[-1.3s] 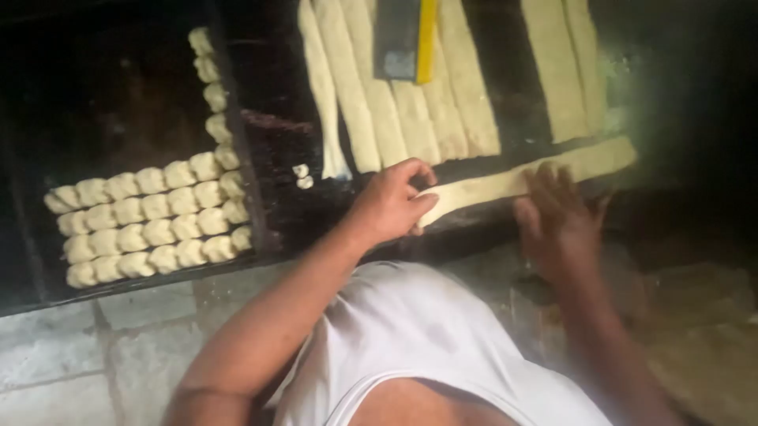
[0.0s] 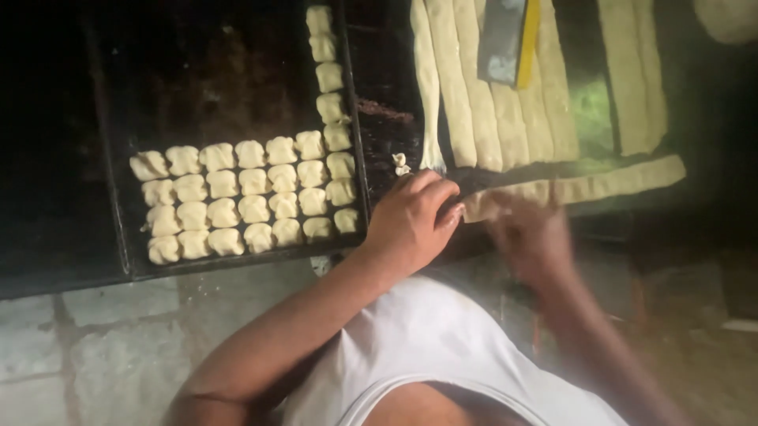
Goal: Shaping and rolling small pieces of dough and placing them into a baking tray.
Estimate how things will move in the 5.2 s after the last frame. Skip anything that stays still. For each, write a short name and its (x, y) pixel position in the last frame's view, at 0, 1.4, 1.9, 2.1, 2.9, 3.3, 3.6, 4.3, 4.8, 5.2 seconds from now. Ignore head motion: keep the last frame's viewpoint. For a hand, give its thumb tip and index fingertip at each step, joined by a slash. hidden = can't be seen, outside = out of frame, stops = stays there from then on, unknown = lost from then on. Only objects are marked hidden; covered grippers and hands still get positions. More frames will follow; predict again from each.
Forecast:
metal dough scraper with yellow handle: (509, 41) (402, 221) (442, 182) (514, 210) (659, 185) outside (732, 186) (474, 129) stops
small dough piece: hidden hidden hidden hidden (513, 217) (513, 217) (513, 217) (444, 244) (330, 229) (338, 207)
left hand: (461, 207)/(452, 192) (394, 204)/(387, 231) (426, 166)/(421, 169) (462, 192)/(450, 175) (447, 210)/(444, 195) (439, 211)/(439, 195) (436, 218)/(432, 199) (426, 242)/(417, 214) (336, 233)/(336, 220) (346, 216)/(342, 196)

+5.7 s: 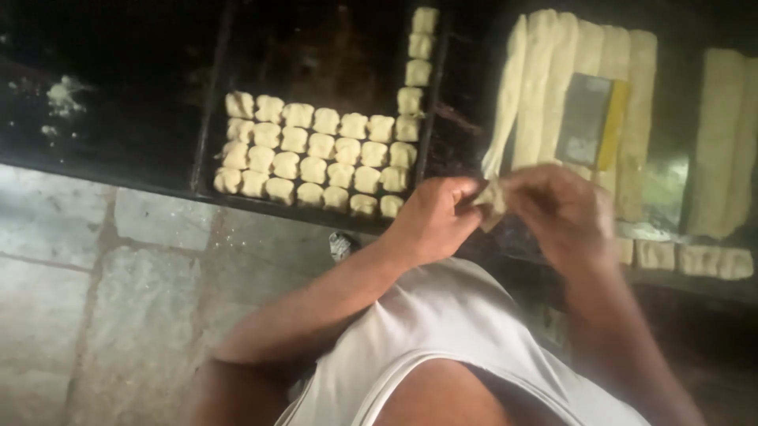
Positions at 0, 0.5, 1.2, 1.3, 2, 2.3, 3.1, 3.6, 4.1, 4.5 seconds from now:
small dough piece: (490, 199) (509, 185) (536, 203) (525, 206) (495, 200) (480, 192) (410, 101) (434, 108) (426, 103) (394, 97)
left hand: (484, 207)/(489, 191) (496, 197)/(503, 193) (521, 221)/(503, 206) (525, 225)/(512, 175) (488, 202)/(490, 200) (468, 183)/(445, 113) (388, 114)/(381, 95) (435, 106)/(432, 105) (412, 107)/(417, 97) (477, 186)/(482, 164)
right hand: (506, 204)/(505, 188) (508, 216)/(524, 190) (538, 196)/(527, 185) (523, 190)/(524, 181) (504, 197)/(503, 192) (485, 193)/(481, 183) (441, 118)/(438, 86) (554, 187)/(553, 179) (636, 222)/(633, 222) (572, 252)/(573, 247)

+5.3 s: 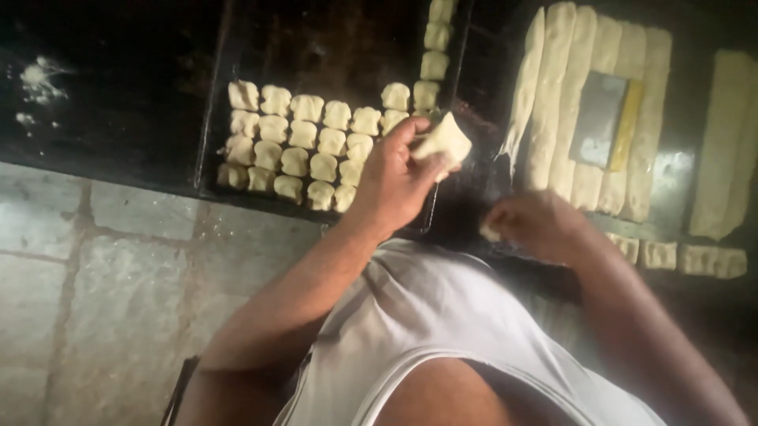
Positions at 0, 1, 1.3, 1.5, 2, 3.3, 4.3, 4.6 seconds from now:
thin tapered dough strip: (525, 83) (525, 83) (525, 83) (525, 83) (525, 83) (525, 83) (525, 83) (531, 61)
small dough piece: (443, 142) (567, 201) (580, 205) (542, 197) (518, 195) (413, 64) (396, 49) (396, 49)
small dough piece: (623, 247) hidden hidden hidden hidden hidden (597, 253) (461, 185)
left hand: (450, 152)/(451, 137) (521, 186)/(522, 180) (528, 211)/(511, 195) (524, 208)/(528, 178) (498, 190)/(497, 170) (410, 64)/(409, 48) (504, 196)/(513, 166) (461, 190)/(462, 183)
right hand: (505, 213)/(502, 205) (532, 201)/(537, 197) (559, 198)/(552, 178) (534, 183)/(541, 172) (516, 189)/(523, 179) (452, 90)/(441, 72) (592, 261)/(606, 245) (505, 134)/(502, 126)

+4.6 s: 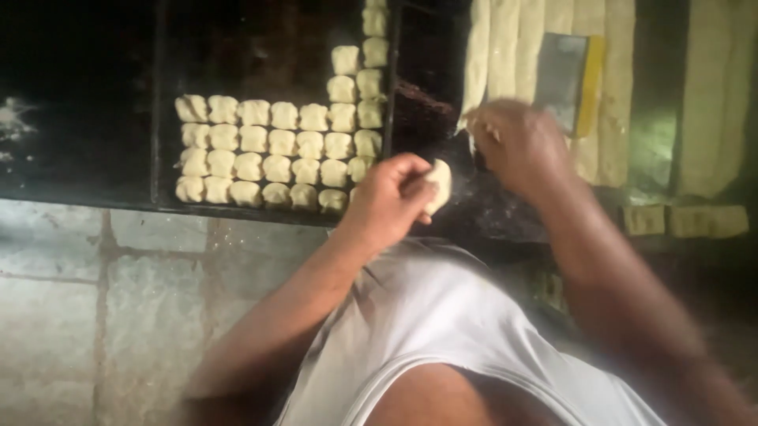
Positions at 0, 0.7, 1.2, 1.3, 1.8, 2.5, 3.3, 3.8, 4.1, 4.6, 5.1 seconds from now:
small dough piece: (436, 187) (458, 175) (479, 185) (470, 183) (493, 182) (468, 174) (435, 165) (382, 27) (387, 51) (389, 56) (365, 48)
left hand: (438, 191)/(439, 183) (466, 195)/(468, 167) (468, 167)/(475, 160) (468, 170)/(473, 160) (493, 204)/(483, 176) (465, 174)/(461, 163) (330, 131)/(322, 104) (346, 85)/(344, 67) (393, 45)/(394, 39) (386, 53)/(393, 45) (383, 64)/(387, 33)
right hand: (475, 130)/(471, 122) (478, 179)/(480, 158) (485, 203)/(484, 191) (488, 200)/(488, 193) (490, 165)/(497, 151) (474, 170)/(472, 159) (446, 157)/(455, 150) (416, 19)/(413, 23) (488, 88)/(478, 78) (631, 202)/(625, 207) (658, 229)/(664, 220)

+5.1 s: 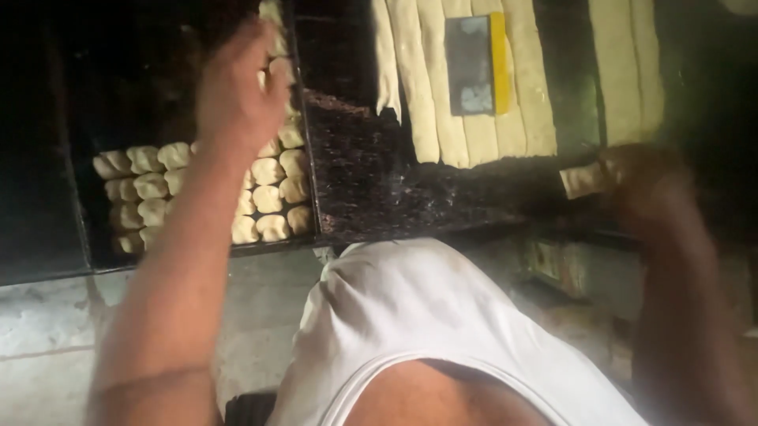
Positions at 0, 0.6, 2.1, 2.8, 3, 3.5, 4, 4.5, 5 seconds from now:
thin tapered dough strip: (385, 57) (362, 51) (340, 72) stops
small dough piece: (266, 56) (225, 51) stops
small dough piece: (585, 180) (319, 164) (366, 173) (359, 173) (344, 167) (331, 178) (332, 149) (252, 12) (273, 15)
left hand: (286, 70)/(281, 38) (343, 172)/(344, 168) (380, 156)/(387, 142) (383, 172)/(393, 150) (374, 159)/(377, 137) (351, 167)/(303, 111) (215, 166)/(196, 132) (215, 94)/(197, 69) (279, 5)/(276, 1)
right hand: (608, 172)/(612, 162) (394, 104)/(392, 91) (411, 185)/(405, 168) (400, 160)/(402, 154) (382, 184)/(386, 175) (381, 159)/(368, 149) (366, 152)/(356, 129) (299, 28)/outside (458, 149)/(458, 135)

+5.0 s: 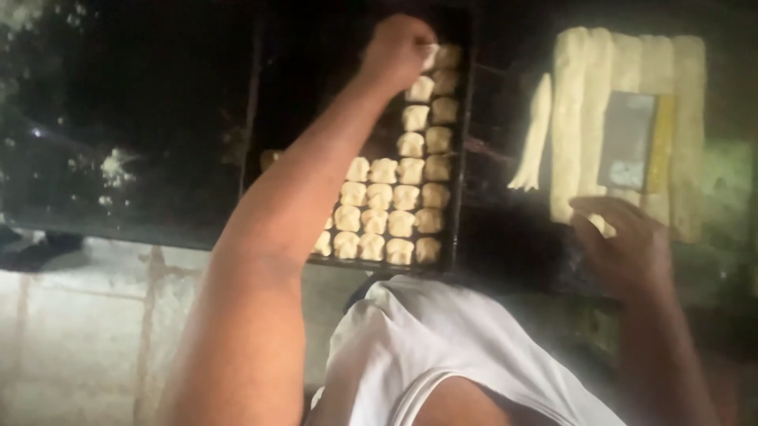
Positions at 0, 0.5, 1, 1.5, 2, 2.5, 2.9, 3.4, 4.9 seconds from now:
small dough piece: (428, 56) (401, 68) (388, 56) (388, 56) (388, 56) (388, 56) (388, 56) (388, 56) hidden
small dough piece: hidden hidden (694, 265) (553, 238) (586, 255) (550, 236) (511, 230) (440, 205) (482, 221)
left hand: (428, 45)/(426, 41) (387, 49)/(384, 54) (497, 194)/(502, 177) (532, 227)/(545, 226) (555, 247)/(544, 236) (533, 227)/(537, 199) (515, 209)/(506, 187) (456, 182)/(451, 158) (484, 206)/(480, 176)
right hand: (575, 218)/(578, 206) (695, 250)/(693, 245) (690, 275)/(701, 269) (533, 245)/(555, 223) (578, 224)/(571, 210) (537, 253)/(552, 236) (525, 227)/(527, 225) (486, 259)/(481, 244) (503, 211)/(491, 190)

